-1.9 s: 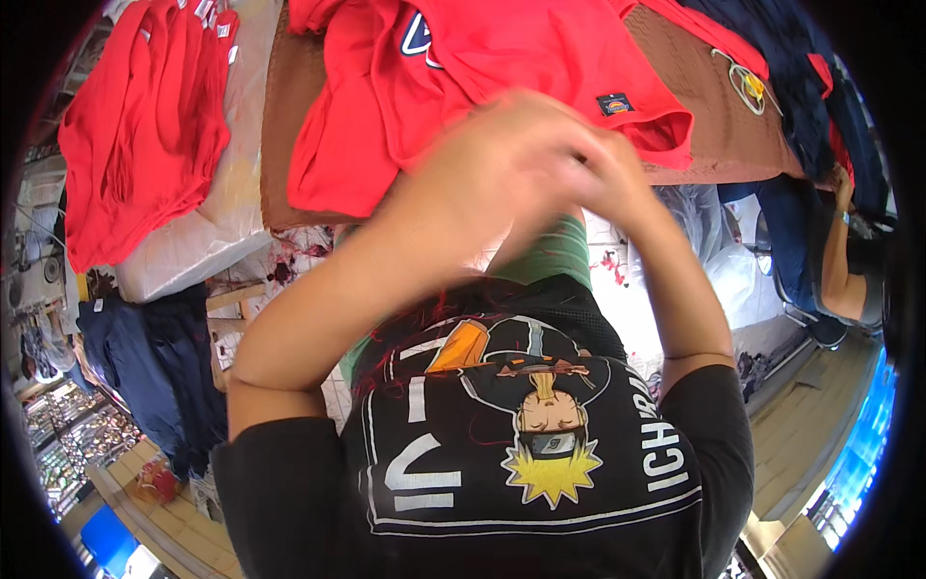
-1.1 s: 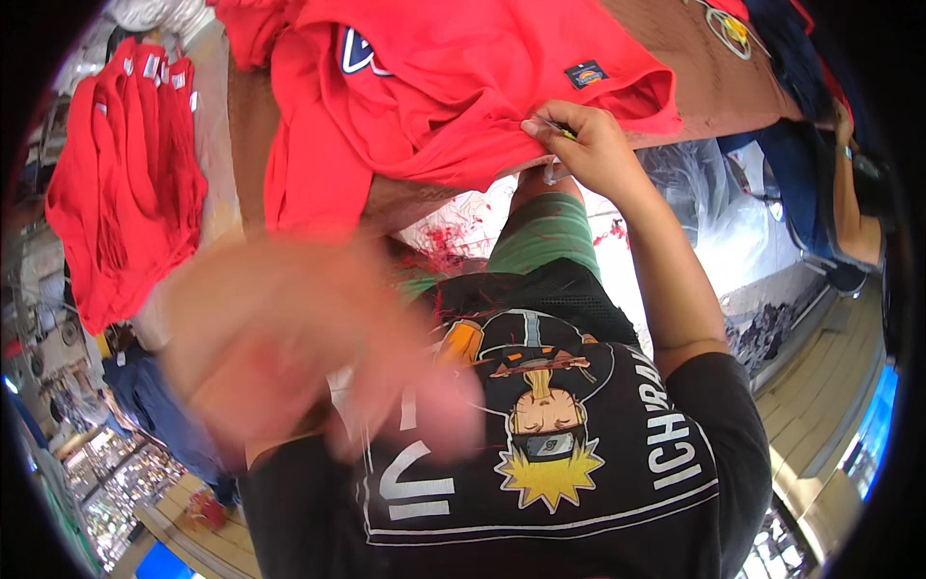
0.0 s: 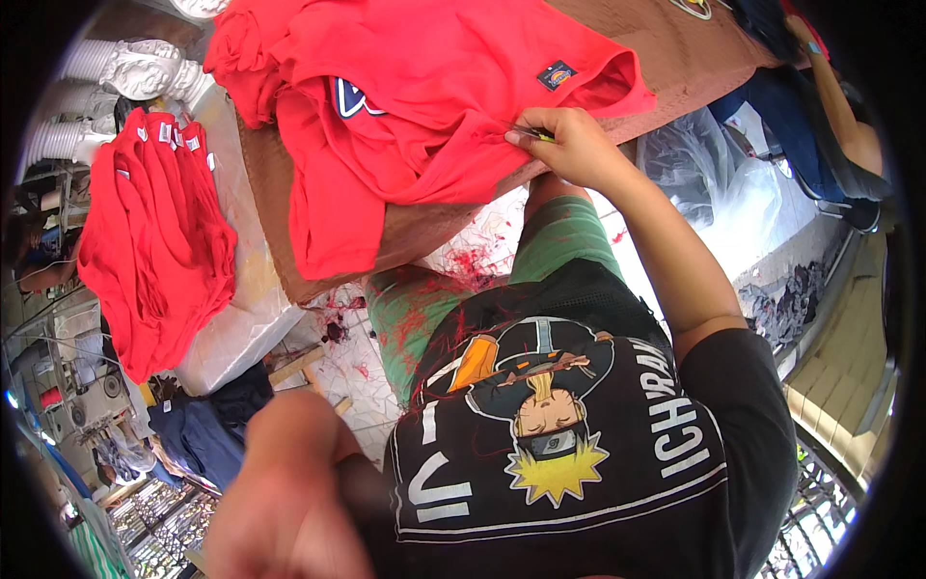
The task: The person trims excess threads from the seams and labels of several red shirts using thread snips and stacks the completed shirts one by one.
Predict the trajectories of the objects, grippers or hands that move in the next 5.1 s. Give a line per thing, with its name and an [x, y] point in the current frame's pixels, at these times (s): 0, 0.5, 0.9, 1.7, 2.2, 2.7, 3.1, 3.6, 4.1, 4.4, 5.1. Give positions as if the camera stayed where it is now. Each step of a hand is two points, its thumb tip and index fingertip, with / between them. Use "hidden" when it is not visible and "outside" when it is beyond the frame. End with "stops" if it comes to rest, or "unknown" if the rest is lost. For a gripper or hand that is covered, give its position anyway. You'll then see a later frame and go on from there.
red sleeveless shirt: [456, 90] [467, 81] [462, 81] [471, 81] [467, 101] [466, 85] [472, 75] [472, 69] [468, 71] [467, 73] [458, 98]
thread snips with yellow-green handle: [535, 133] [545, 141] [545, 122] [534, 144] [567, 102] [540, 132] [541, 125] [544, 130] [539, 127] [533, 129] [633, 68]
left hand: outside [499, 144]/[492, 122] [491, 128]/[488, 119] [490, 124]/[492, 123] [361, 113]/[392, 184] [470, 144]/[477, 117] [483, 137]/[483, 115] [481, 120]/[483, 118] [483, 121]/[482, 120] [484, 122]/[483, 121] [323, 128]/[371, 168]
right hand: [510, 139]/[519, 136] [519, 145]/[522, 137] [523, 139]/[525, 121] [521, 151]/[524, 143] [552, 115]/[557, 99] [511, 153]/[515, 120] [508, 137]/[508, 132] [511, 136]/[510, 139] [521, 141]/[518, 122] [515, 143]/[513, 130] [613, 79]/[603, 60]

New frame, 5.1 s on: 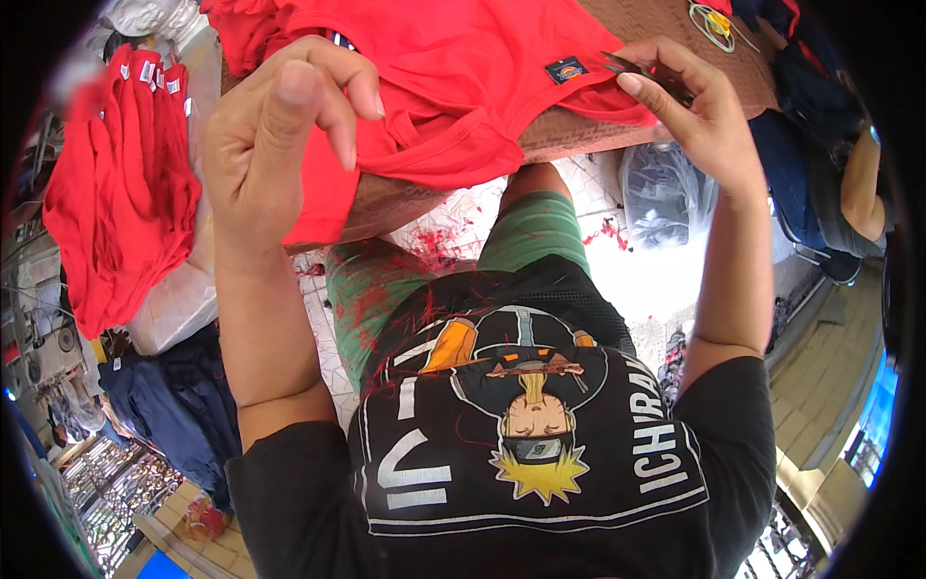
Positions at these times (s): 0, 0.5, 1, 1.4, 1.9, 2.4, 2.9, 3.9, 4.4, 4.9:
red sleeveless shirt: [463, 72] [462, 41] [457, 20] [449, 34] [450, 38] [452, 27] [470, 33] [489, 42] stops
thread snips with yellow-green handle: [651, 77] [728, 95] [633, 38] [603, 35] [525, 104] [622, 81] [704, 70] [595, 119] [616, 105] [629, 109]
left hand: [294, 86]/[345, 140] [476, 166]/[475, 134] [394, 66]/[416, 79] [451, 92]/[465, 90] [454, 102]/[467, 94] [479, 100]/[489, 67] [354, 57]/[380, 35] [523, 116]/[521, 82] [542, 107]/[538, 95] [548, 113]/[555, 81]
right hand: [627, 84]/[620, 62] [680, 108]/[669, 66] [593, 35]/[588, 48] [574, 41]/[575, 19] [535, 117]/[504, 82] [577, 65]/[568, 37] [663, 45]/[662, 32] [554, 121]/[557, 113] [559, 100]/[558, 98] [578, 93]/[575, 92]

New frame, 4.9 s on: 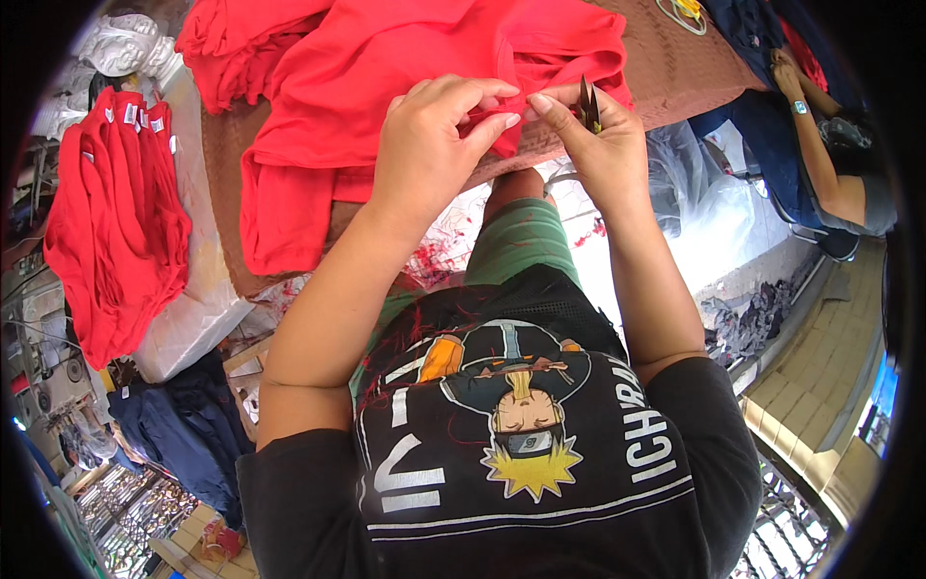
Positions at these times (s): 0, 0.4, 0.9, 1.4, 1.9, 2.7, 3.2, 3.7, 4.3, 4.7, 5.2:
red sleeveless shirt: [449, 61] [447, 59] [441, 57] [442, 65] [442, 56] [435, 76] [428, 74] [430, 76] [461, 92] [439, 84] [435, 88]
thread snips with yellow-green handle: [589, 109] [583, 110] [550, 122] [568, 119] [587, 110] [601, 126] [594, 126] [566, 134] [610, 149] [570, 153] [572, 163]
left hand: [506, 123]/[509, 90] [516, 119]/[511, 89] [493, 94]/[487, 86] [498, 134]/[500, 100] [511, 110]/[512, 89] [519, 119]/[516, 116] [518, 112]/[514, 114] [527, 120]/[520, 119] [441, 116]/[441, 125] [506, 151]/[502, 140] [500, 145]/[505, 146]
right hand: [534, 98]/[533, 98] [532, 101]/[535, 98] [512, 128]/[504, 117] [527, 116]/[517, 100] [538, 109]/[540, 106] [587, 143]/[584, 112] [580, 141]/[572, 115] [554, 149]/[555, 124] [608, 162]/[597, 133] [535, 170]/[526, 151] [560, 174]/[544, 156]

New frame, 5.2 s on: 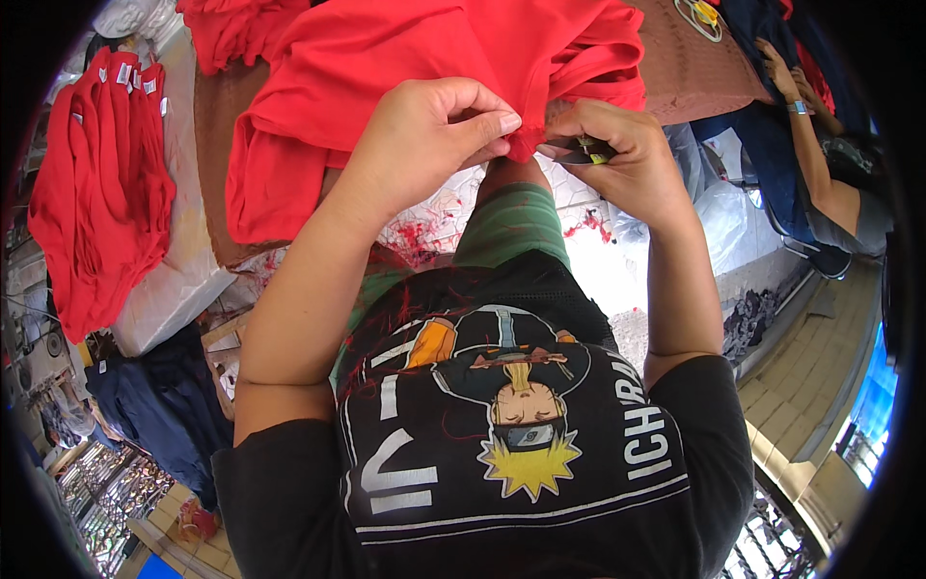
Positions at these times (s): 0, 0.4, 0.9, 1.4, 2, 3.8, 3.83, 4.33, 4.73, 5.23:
red sleeveless shirt: [449, 55] [440, 51] [436, 50] [429, 78] [442, 59] [444, 44] [444, 46] [425, 54] [379, 82] [379, 82]
thread snips with yellow-green handle: [582, 148] [595, 131] [577, 118] [620, 132] [593, 127] [606, 142] [605, 144] [591, 156] [555, 124] [673, 85]
left hand: [511, 120]/[514, 123] [517, 117]/[515, 121] [521, 116]/[518, 116] [284, 98]/[347, 184] [499, 149]/[484, 120] [370, 100]/[404, 150] [397, 100]/[420, 136] [487, 109]/[489, 108] [447, 164]/[458, 147] [404, 284]/[393, 228]
right hand: [567, 157]/[553, 137] [575, 152]/[579, 120] [557, 136]/[559, 116] [593, 146]/[570, 98] [561, 138]/[542, 117] [551, 137]/[547, 133] [552, 138]/[548, 134] [550, 183]/[545, 149] [541, 134]/[540, 100] [619, 19]/outside

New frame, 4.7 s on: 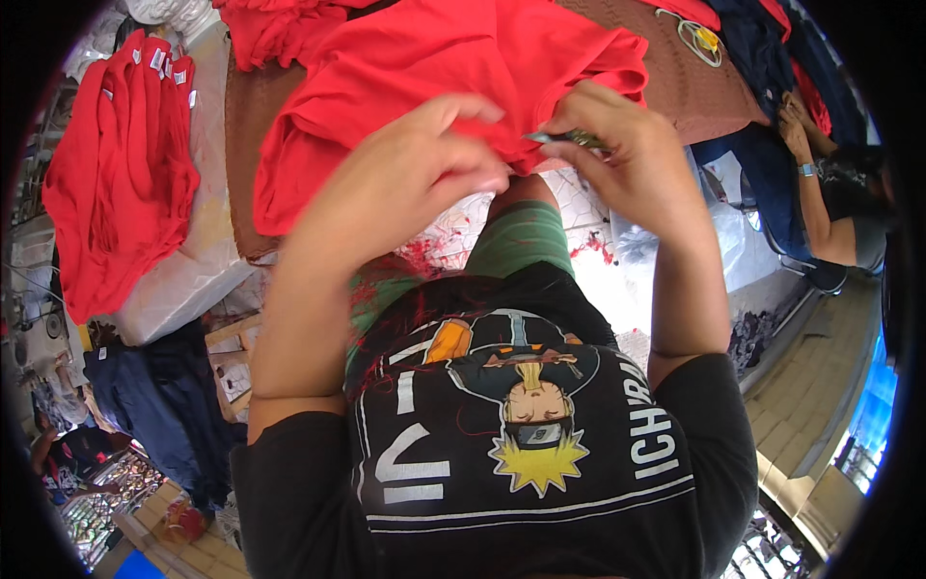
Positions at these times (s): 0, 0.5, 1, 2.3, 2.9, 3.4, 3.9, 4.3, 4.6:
red sleeveless shirt: [463, 69] [463, 69] [463, 69] outside [418, 27] [381, 36] [366, 32] [364, 22] [356, 24]
thread snips with yellow-green handle: [572, 139] [673, 103] [765, 103] hidden outside outside [526, 49] [530, 45] [539, 69]
left hand: [477, 169]/[486, 155] [424, 283]/[414, 231] [439, 331]/[438, 264] unknown
right hand: [558, 147]/[559, 117] [630, 50]/outside [773, 73]/[761, 34] unknown

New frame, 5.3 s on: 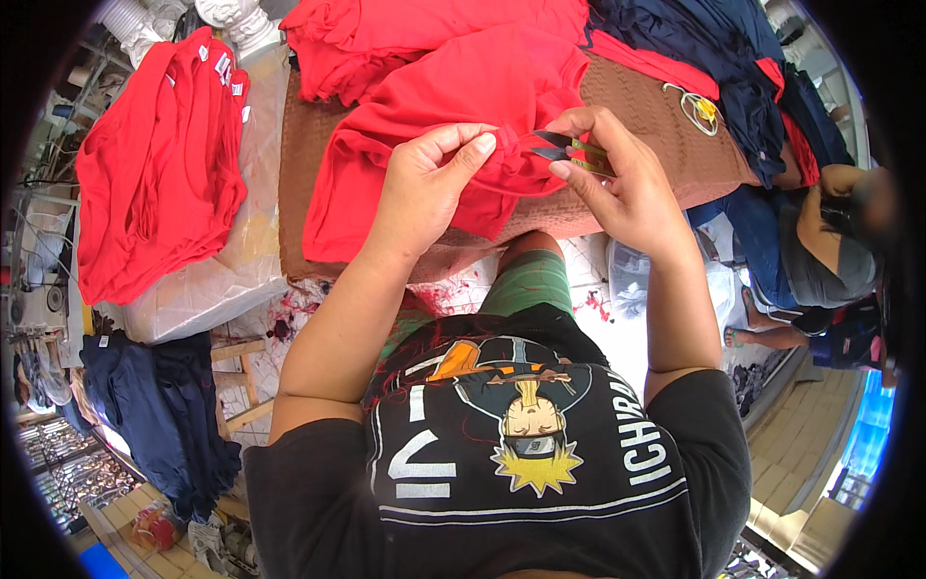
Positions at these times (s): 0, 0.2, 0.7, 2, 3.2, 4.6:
red sleeveless shirt: [470, 98] [474, 100] [476, 99] [538, 63] [428, 101] [390, 4]
thread snips with yellow-green handle: [572, 152] [556, 147] [568, 136] hidden [643, 122] [643, 122]
right hand: [553, 168]/[556, 128] [558, 161]/[549, 130] [561, 153]/[552, 129] [663, 99]/[671, 90] [515, 66]/[522, 65] outside

